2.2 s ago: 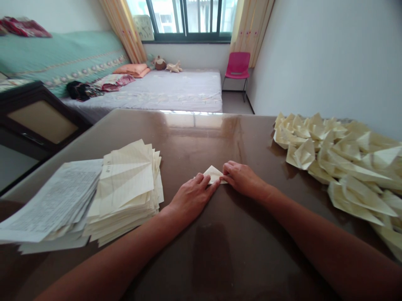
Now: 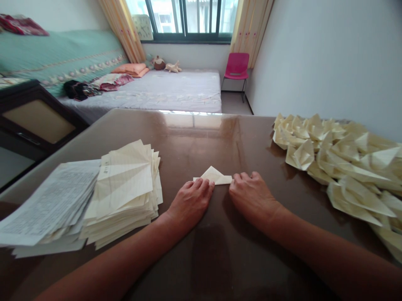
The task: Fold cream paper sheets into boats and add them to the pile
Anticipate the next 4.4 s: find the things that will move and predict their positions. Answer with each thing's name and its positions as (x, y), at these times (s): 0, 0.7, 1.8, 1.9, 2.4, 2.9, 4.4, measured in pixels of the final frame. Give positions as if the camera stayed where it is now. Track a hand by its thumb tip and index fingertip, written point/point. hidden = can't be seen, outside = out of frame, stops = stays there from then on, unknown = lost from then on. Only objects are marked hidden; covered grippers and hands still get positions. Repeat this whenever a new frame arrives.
left hand: (207, 195)/(214, 184) (200, 189)/(205, 183) (201, 187)/(206, 181) (201, 187)/(205, 181) (202, 185)/(205, 180) (201, 179)/(207, 171) (214, 189)/(222, 178)
right hand: (237, 188)/(236, 191) (231, 187)/(229, 187) (228, 177)/(226, 177) (229, 176)/(227, 176) (226, 175)/(227, 177) (226, 175)/(223, 176) (227, 172)/(224, 172)

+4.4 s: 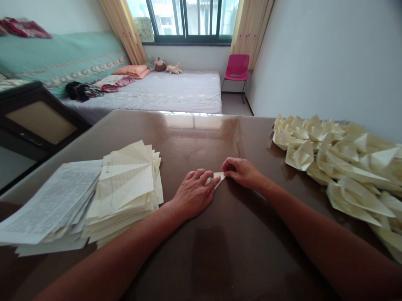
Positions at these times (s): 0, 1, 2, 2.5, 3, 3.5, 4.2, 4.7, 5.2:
folded cream paper sheet: (215, 179) (216, 178) (204, 186) (203, 176) (209, 181) (216, 187) (215, 187) (207, 184) (217, 188)
left hand: (214, 189)/(222, 179) (213, 190)/(224, 179) (208, 186)/(209, 176) (214, 206)/(214, 200) (201, 198)/(213, 185) (211, 198)/(216, 190) (212, 200)/(219, 188) (213, 200)/(217, 189) (209, 197)/(212, 194)
right hand: (227, 172)/(224, 172) (225, 172)/(222, 173) (216, 210)/(212, 212) (223, 172)/(220, 172) (221, 176)/(219, 176) (225, 190)/(228, 184) (225, 184)/(225, 186) (228, 194)/(223, 193) (229, 194)/(219, 187)

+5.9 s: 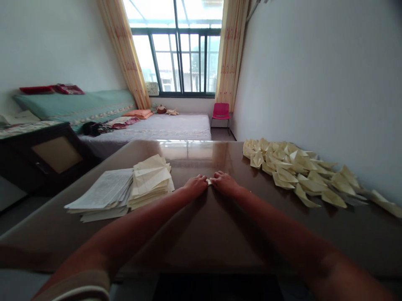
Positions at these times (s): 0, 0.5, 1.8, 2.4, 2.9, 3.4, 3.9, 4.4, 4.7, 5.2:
folded cream paper sheet: (209, 181) (215, 196) (216, 195) (215, 190) (213, 195) (214, 195) (217, 197) stops
left hand: (205, 187)/(206, 187) (211, 202)/(213, 199) (211, 200)/(210, 200) (212, 190)/(212, 190) (211, 188)/(209, 188) (206, 196)/(209, 192) (209, 197)/(212, 193) (208, 198)/(211, 194) (208, 199)/(211, 198) (213, 200)/(213, 197)
right hand: (214, 185)/(212, 184) (225, 203)/(218, 196) (230, 199)/(223, 200) (213, 192)/(211, 181) (216, 189)/(211, 178) (221, 193)/(217, 190) (216, 193)/(217, 189) (221, 194)/(217, 191) (226, 196)/(221, 197) (222, 195)/(221, 195)

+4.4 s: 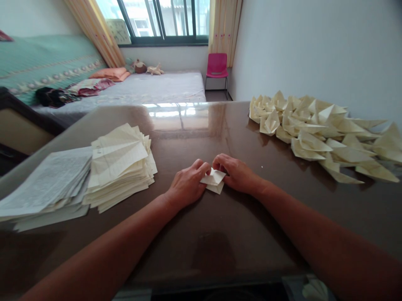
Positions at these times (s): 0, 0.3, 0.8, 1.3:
right hand: (221, 174)/(216, 171) (228, 177)/(221, 178) (223, 176)/(221, 175) (225, 176)/(221, 178)

